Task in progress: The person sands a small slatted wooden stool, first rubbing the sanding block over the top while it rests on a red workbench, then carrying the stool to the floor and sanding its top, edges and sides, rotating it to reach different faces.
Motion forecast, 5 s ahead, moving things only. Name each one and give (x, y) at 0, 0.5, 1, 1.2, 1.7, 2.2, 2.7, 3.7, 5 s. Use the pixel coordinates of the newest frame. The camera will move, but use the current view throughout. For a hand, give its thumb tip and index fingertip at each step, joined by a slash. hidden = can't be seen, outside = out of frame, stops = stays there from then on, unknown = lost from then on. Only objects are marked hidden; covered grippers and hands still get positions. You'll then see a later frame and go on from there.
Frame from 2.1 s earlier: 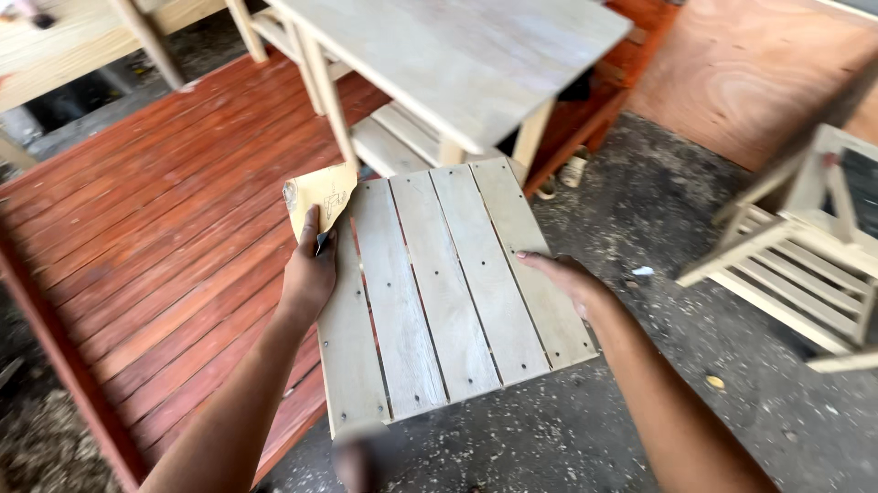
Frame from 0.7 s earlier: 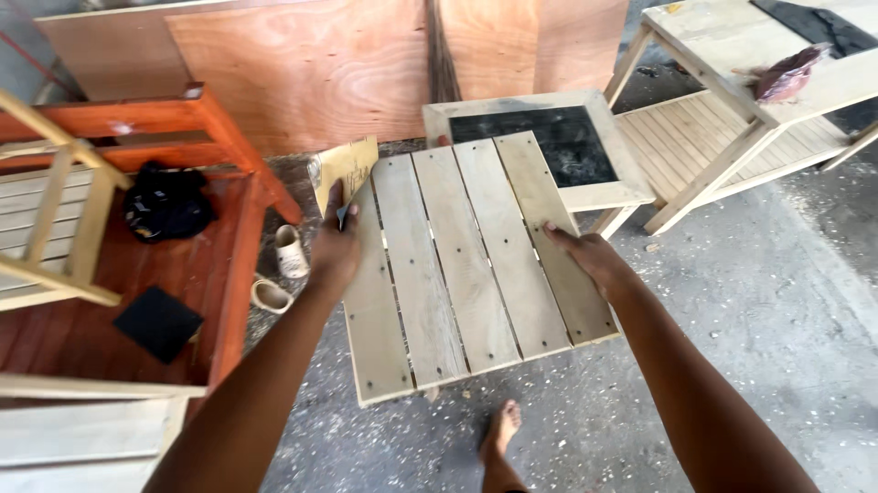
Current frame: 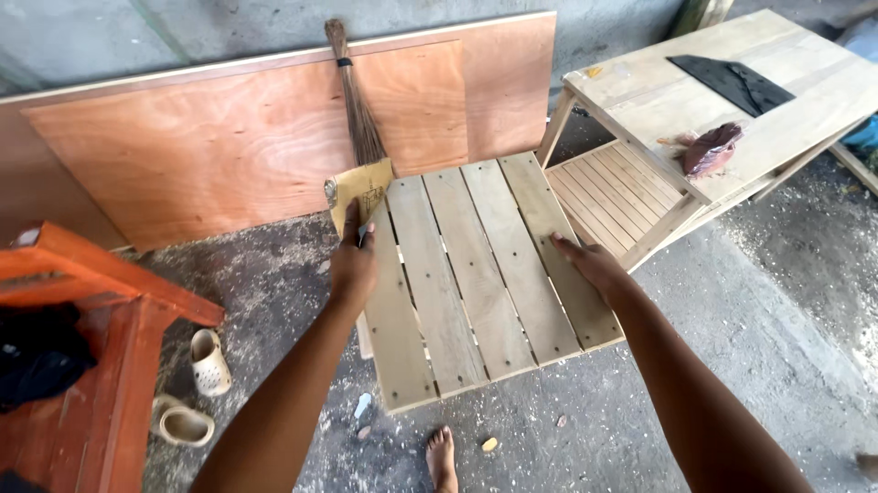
small slatted wooden stool: (480, 274) (500, 233) (473, 236) (472, 232) (484, 237) (509, 255) (488, 240) (492, 182) (482, 199)
folded yellow-backed sandpaper: (358, 196) (399, 154) (381, 156) (390, 162) (481, 245) (472, 153) (390, 150) (375, 149) (391, 135)
left hand: (373, 226)/(352, 201) (411, 180)/(390, 154) (392, 184)/(372, 164) (398, 183)/(385, 157) (505, 285)/(497, 241) (493, 178)/(483, 161) (411, 175)/(397, 153) (390, 133)/(380, 155) (404, 158)/(384, 133)
right hand: (555, 237)/(560, 268) (570, 204)/(571, 238) (543, 200)/(556, 242) (536, 199)/(556, 198) (518, 221)/(529, 186) (529, 230)/(532, 195) (521, 198)/(534, 157) (551, 123)/(553, 156) (537, 143)/(556, 149)

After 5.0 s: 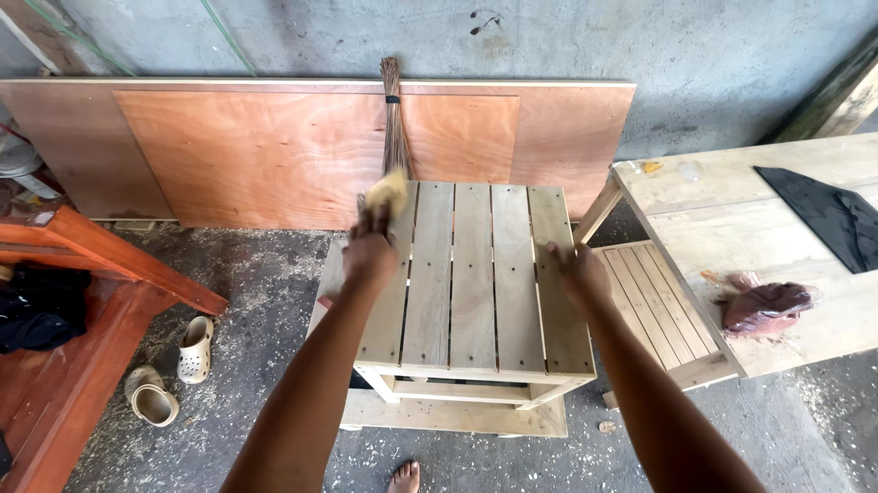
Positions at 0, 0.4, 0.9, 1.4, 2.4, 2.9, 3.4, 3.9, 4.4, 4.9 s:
folded yellow-backed sandpaper: (387, 196) (452, 310) (431, 269) (429, 291) (449, 320) (464, 310) (499, 313) (493, 321) (481, 322) (443, 319)
left hand: (393, 222)/(382, 191) (464, 351)/(467, 313) (459, 304)/(459, 282) (456, 322)/(453, 295) (481, 340)/(484, 310) (473, 341)/(481, 320) (487, 356)/(528, 336) (480, 354)/(522, 336) (467, 364)/(511, 347) (434, 353)/(473, 339)
right hand: (544, 240)/(573, 248) (504, 284)/(523, 249) (500, 291)/(516, 253) (499, 285)/(513, 248) (498, 298)/(510, 261) (532, 297)/(542, 262) (542, 316)/(551, 280) (545, 313)/(551, 277) (536, 315)/(543, 279) (534, 311)/(542, 276)

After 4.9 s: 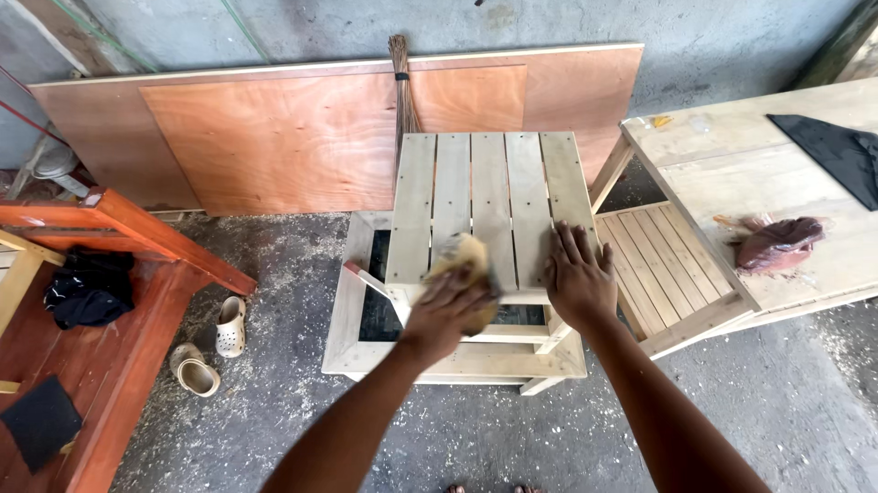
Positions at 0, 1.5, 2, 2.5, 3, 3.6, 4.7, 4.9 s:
folded yellow-backed sandpaper: (464, 274) (414, 269) (404, 264) (412, 264) (422, 262) (425, 264) (469, 266) (405, 265)
left hand: (457, 306)/(493, 291) (432, 301)/(448, 272) (398, 302)/(436, 284) (415, 304)/(441, 282) (419, 290)/(452, 285) (420, 293)/(459, 288) (467, 306)/(502, 293) (403, 305)/(435, 280)
right hand: (550, 261)/(556, 229) (548, 287)/(552, 250) (547, 314)/(556, 265) (543, 317)/(555, 264) (548, 319)/(551, 266) (551, 327)/(551, 267) (563, 317)/(555, 269) (552, 307)/(566, 246)

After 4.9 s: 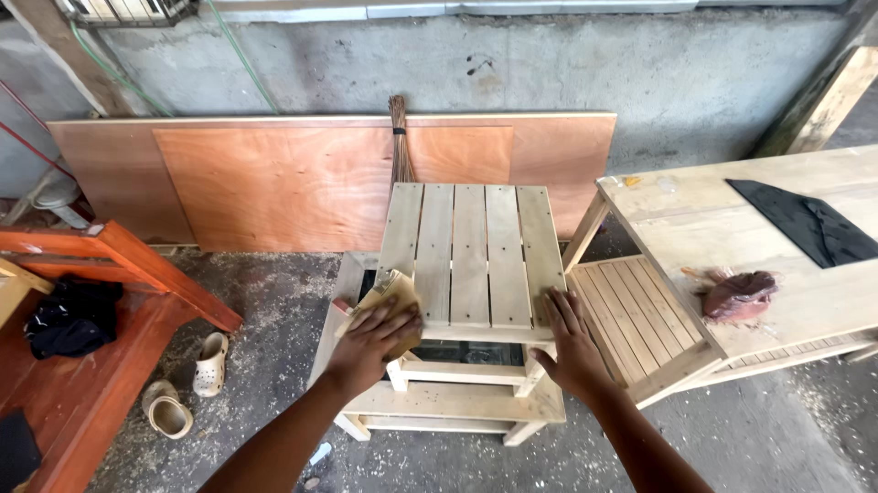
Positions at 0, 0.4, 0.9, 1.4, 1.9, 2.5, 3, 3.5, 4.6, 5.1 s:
folded yellow-backed sandpaper: (391, 303) (461, 304) (457, 304) (383, 304) (384, 311) (390, 285) (423, 296) (406, 300) (368, 333) (369, 320)
left hand: (387, 343)/(420, 318) (449, 340)/(492, 331) (437, 332)/(475, 318) (409, 305)/(404, 284) (426, 318)/(422, 294) (436, 311)/(430, 294) (463, 321)/(458, 300) (430, 312)/(432, 295) (377, 323)/(386, 321) (387, 285)/(390, 295)
right hand: (532, 348)/(544, 289) (551, 339)/(547, 295) (555, 331)/(547, 290) (505, 332)/(531, 285) (471, 337)/(498, 277) (474, 337)/(501, 276) (474, 338)/(496, 277) (472, 331)/(497, 271) (558, 230)/(536, 256) (541, 270)/(527, 286)

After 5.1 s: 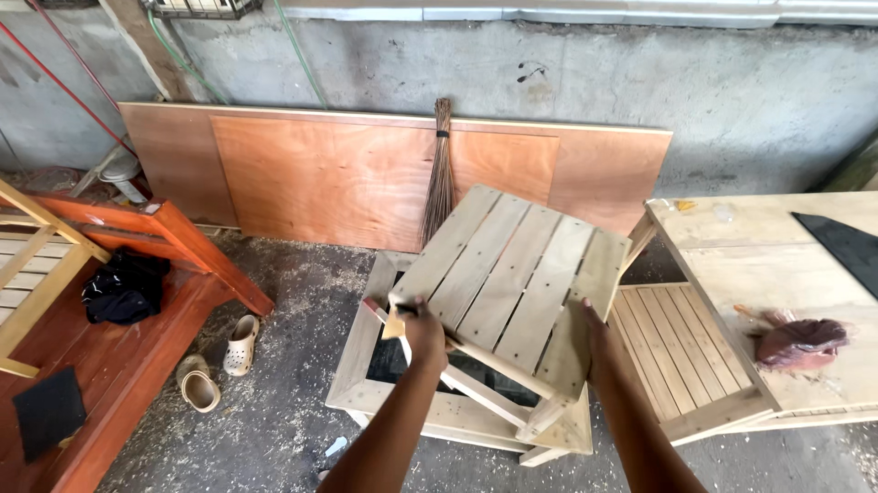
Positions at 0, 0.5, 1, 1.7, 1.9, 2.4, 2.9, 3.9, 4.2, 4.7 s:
folded yellow-backed sandpaper: (398, 322) (398, 256) (451, 344) (446, 332) (417, 285) (423, 304) (430, 318) (431, 343) (416, 315) (418, 317)
left hand: (419, 289)/(421, 299) (416, 238)/(422, 253) (493, 371)/(477, 331) (460, 341)/(468, 317) (444, 306)/(445, 281) (459, 327)/(459, 300) (463, 349)/(464, 321) (463, 351)/(457, 327) (447, 336)/(442, 318) (449, 330)/(447, 310)
right hand: (580, 291)/(563, 305) (557, 328)/(533, 341) (512, 321)/(537, 289) (491, 327)/(484, 294) (492, 323)/(484, 293) (495, 331)/(483, 302) (489, 336)/(478, 305) (484, 355)/(473, 319) (478, 368)/(470, 325) (492, 388)/(477, 340)

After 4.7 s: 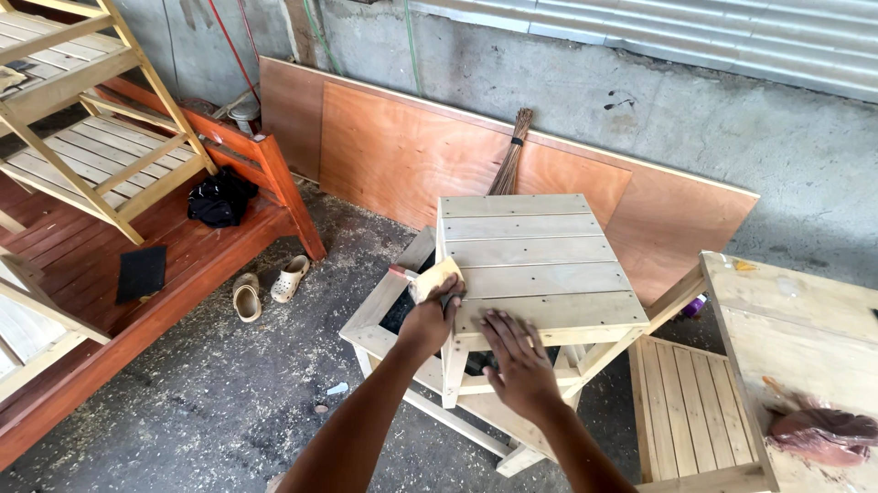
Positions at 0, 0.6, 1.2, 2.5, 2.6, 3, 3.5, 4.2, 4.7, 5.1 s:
folded yellow-backed sandpaper: (436, 282) (441, 280) (454, 280) (461, 271) (461, 269) (464, 275) (463, 268) (474, 330) stops
left hand: (460, 301)/(464, 285) (461, 311)/(470, 290) (475, 316)/(483, 290) (473, 312)/(485, 294) (475, 314)/(489, 295) (477, 311)/(492, 294) (477, 316)/(493, 296) (486, 355)/(508, 338) (488, 357)/(509, 338) (484, 355)/(496, 325)
right hand: (482, 367)/(481, 318) (567, 333)/(589, 300) (506, 331)/(555, 307) (514, 336)/(559, 314) stops

